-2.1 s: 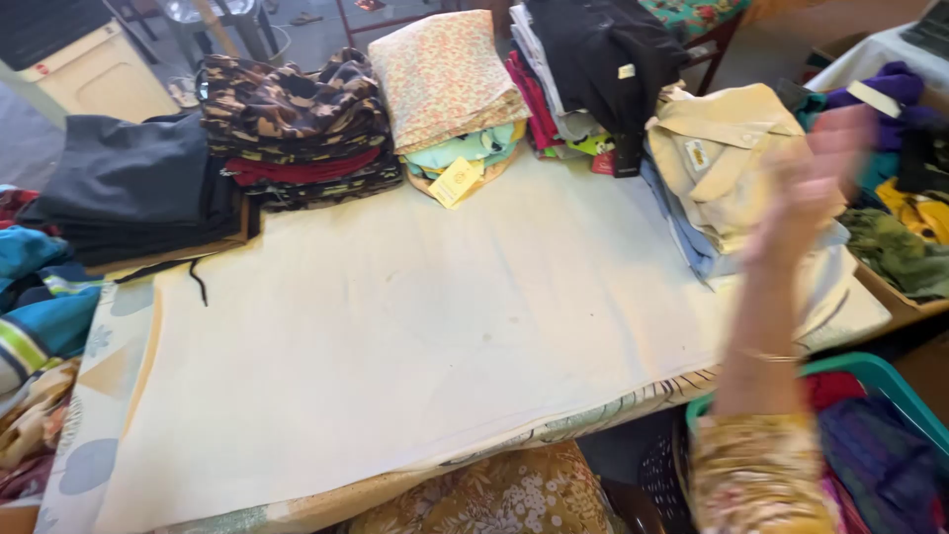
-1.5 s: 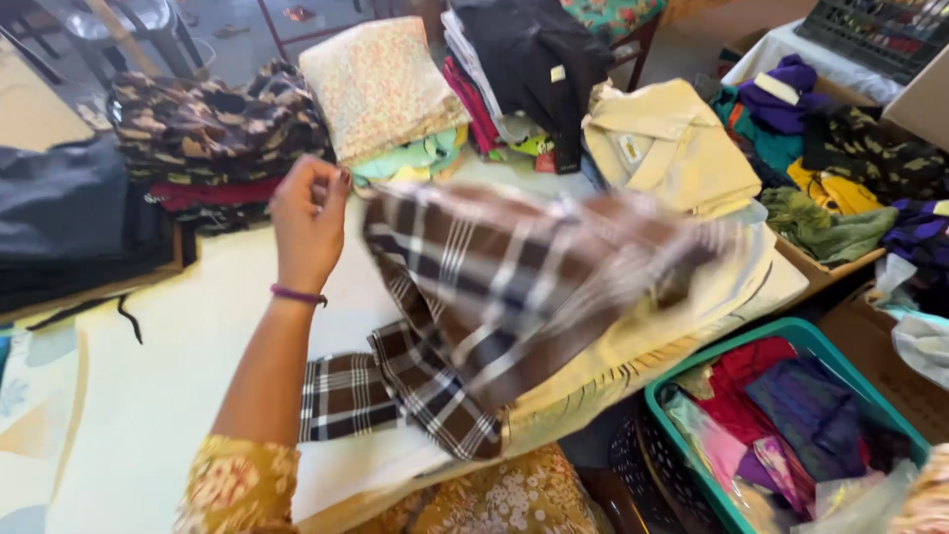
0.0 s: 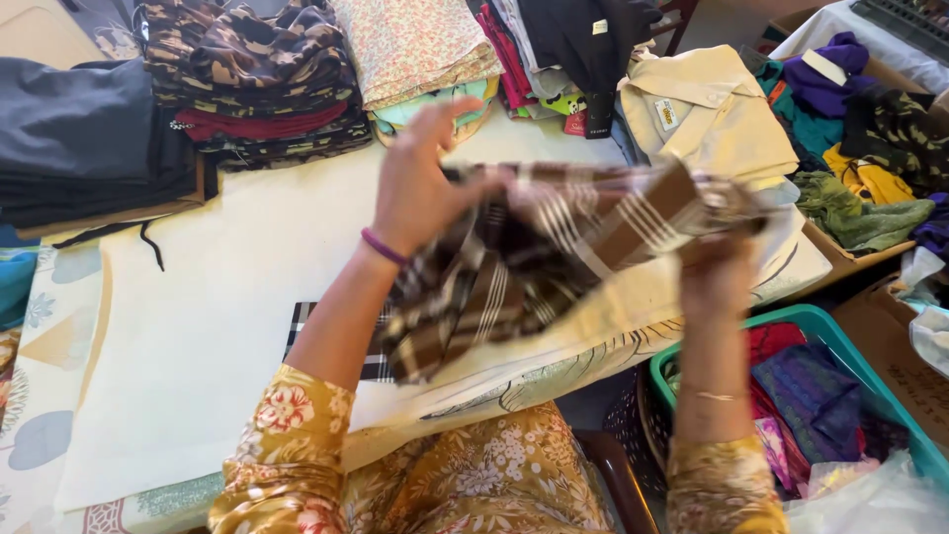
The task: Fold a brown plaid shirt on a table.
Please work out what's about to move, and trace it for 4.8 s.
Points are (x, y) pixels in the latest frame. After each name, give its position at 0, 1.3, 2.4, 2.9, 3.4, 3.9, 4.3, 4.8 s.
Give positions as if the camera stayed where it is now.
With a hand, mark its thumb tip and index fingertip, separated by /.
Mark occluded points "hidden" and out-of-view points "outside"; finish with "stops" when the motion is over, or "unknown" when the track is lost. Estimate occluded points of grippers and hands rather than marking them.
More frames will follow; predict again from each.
brown plaid shirt: (541, 260) (368, 317) (399, 252) (396, 266) (370, 252) (370, 255) (342, 309) (282, 358)
left hand: (513, 172)/(483, 115) (157, 394)/(161, 404) (147, 214)/(138, 219) (349, 250)/(338, 219) (254, 169)/(225, 136) (274, 216)/(207, 157) (199, 272)/(139, 246) (82, 221)/(40, 214)
right hand: (744, 220)/(729, 197) (554, 213)/(553, 205) (566, 126)/(564, 110) (550, 142)/(555, 116) (534, 221)/(550, 162) (578, 218)/(583, 180) (504, 276)/(489, 239) (554, 275)/(536, 270)

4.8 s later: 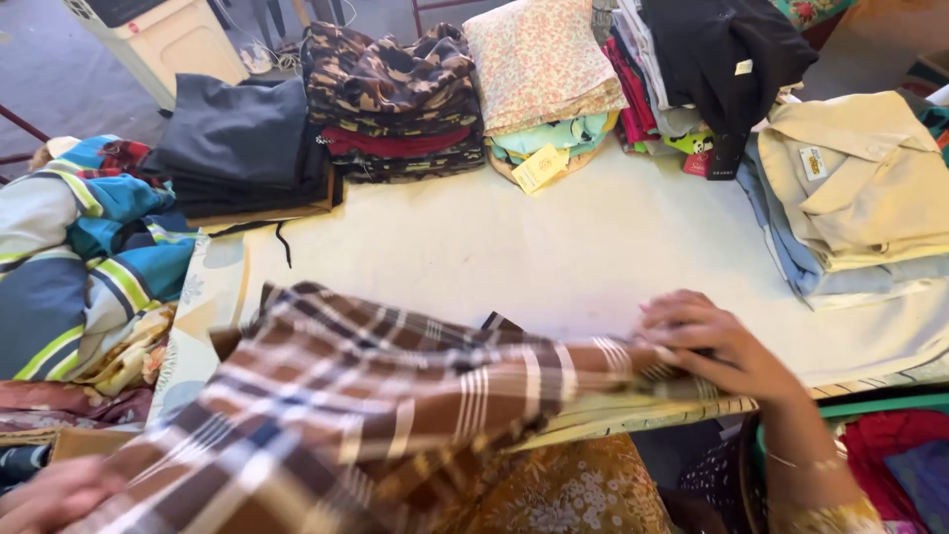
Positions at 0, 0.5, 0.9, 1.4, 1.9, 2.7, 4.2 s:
brown plaid shirt: (378, 408) (491, 327) (492, 336) (513, 324) (507, 320) (510, 321) (518, 300)
left hand: (226, 254)/(194, 243) (317, 184)/(290, 157) (332, 300)/(311, 301) (320, 241)/(311, 231) (376, 209)/(366, 213) (493, 266)/(476, 227) (289, 457)/(288, 453)
right hand: (666, 356)/(644, 346) (641, 238)/(637, 228) (597, 275)/(594, 245) (653, 198)/(667, 193) (647, 191)/(658, 187) (590, 233)/(602, 206) (763, 373)/(746, 360)

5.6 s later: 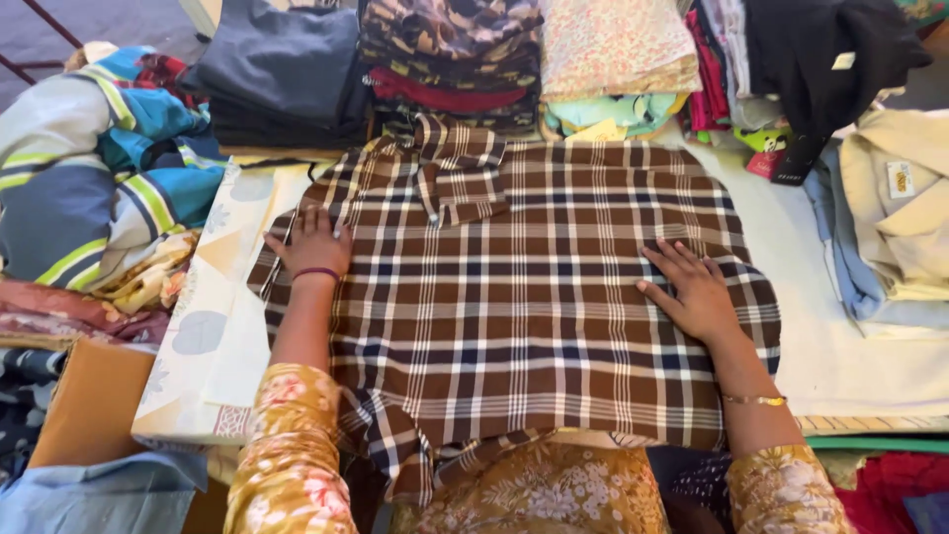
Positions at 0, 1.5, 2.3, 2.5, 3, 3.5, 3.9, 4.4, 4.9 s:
left hand: (358, 227)/(337, 210) (430, 208)/(408, 176) (428, 211)/(407, 178) (426, 210)/(406, 177) (428, 207)/(409, 179) (423, 214)/(417, 183) (438, 213)/(428, 177) (408, 198)/(384, 171) (393, 200)/(376, 183)
right hand: (640, 287)/(645, 250) (664, 184)/(684, 165) (601, 167)/(609, 156) (507, 225)/(511, 198) (626, 188)/(651, 162) (620, 183)/(641, 161) (510, 230)/(513, 199) (554, 242)/(559, 211) (663, 340)/(675, 295)

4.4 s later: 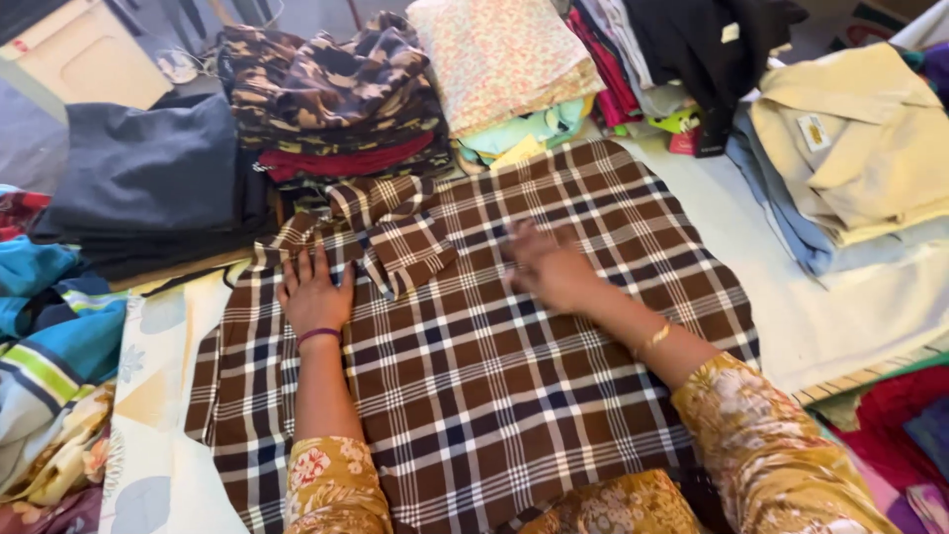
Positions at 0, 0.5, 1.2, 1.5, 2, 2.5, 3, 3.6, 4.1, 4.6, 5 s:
brown plaid shirt: (474, 341) (474, 341) (474, 341) (490, 343) (517, 381) (517, 390) (523, 380) (503, 299) (501, 303) (491, 300) (493, 307)
left hand: (351, 264)/(317, 242) (335, 271)/(312, 257) (371, 432)/(338, 398) outside/(497, 520) outside outside outside (282, 311)/(298, 315) (247, 415)/(249, 414) (252, 380)/(245, 392) (287, 353)/(279, 359)
right hand: (513, 276)/(509, 241) (647, 348)/(645, 298) (687, 308)/(705, 268) (660, 320)/(669, 281) (620, 338)/(625, 290) (636, 418)/(614, 356) (730, 433)/(705, 397) (691, 276)/(693, 268) (680, 230)/(689, 229) (676, 225)/(682, 228) (669, 234)/(679, 232)

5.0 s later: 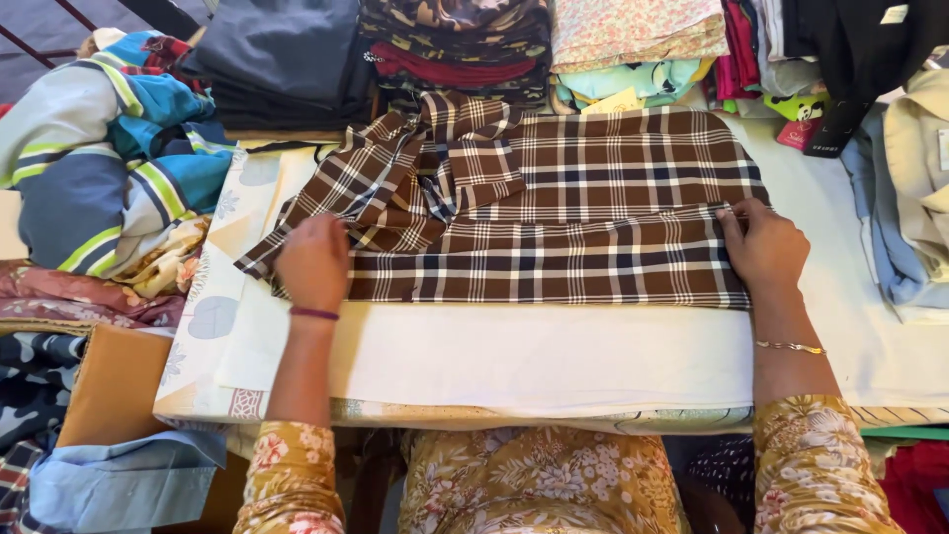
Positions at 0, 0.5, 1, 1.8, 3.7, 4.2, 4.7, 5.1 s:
left hand: (340, 220)/(333, 224) (460, 218)/(460, 218) (518, 251)/(530, 241) (535, 268)/(536, 224) unknown
right hand: (724, 210)/(736, 212) (730, 210)/(737, 213) (670, 229)/(684, 200) (687, 236)/(719, 202) (536, 288)/(519, 246) (632, 220)/(652, 189) (571, 263)/(569, 222) (608, 228)/(626, 190)

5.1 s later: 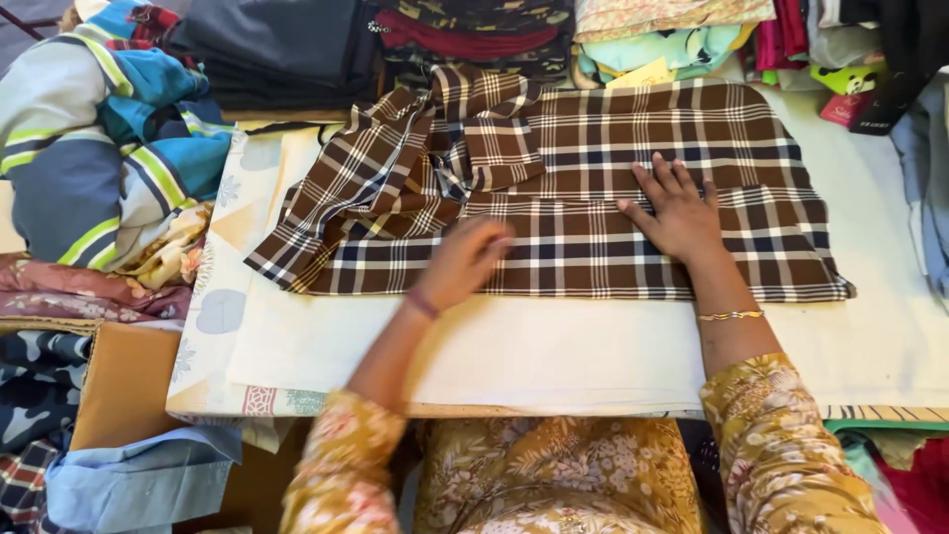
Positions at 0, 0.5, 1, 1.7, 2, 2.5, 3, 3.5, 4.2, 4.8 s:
brown plaid shirt: (552, 193) (548, 189) (544, 189) (521, 186) (510, 185) (520, 189) (510, 201) (475, 215) (492, 209) (489, 200)
left hand: (502, 245)/(509, 238) (325, 253)/(310, 233) (433, 165)/(397, 127) (367, 158)/(367, 156) (375, 153)/(352, 145) (418, 173)/(424, 174) (399, 167)/(368, 133) (490, 260)/(510, 240) (424, 232)/(439, 212) (369, 254)/(361, 204)
right hand: (620, 205)/(638, 163) (600, 200)/(619, 159) (587, 214)/(602, 171) (506, 161)/(541, 117) (553, 92)/(555, 86) (532, 174)/(542, 145) (445, 139)/(449, 118) (398, 196)/(395, 153) (596, 162)/(594, 133) (477, 270)/(477, 246)

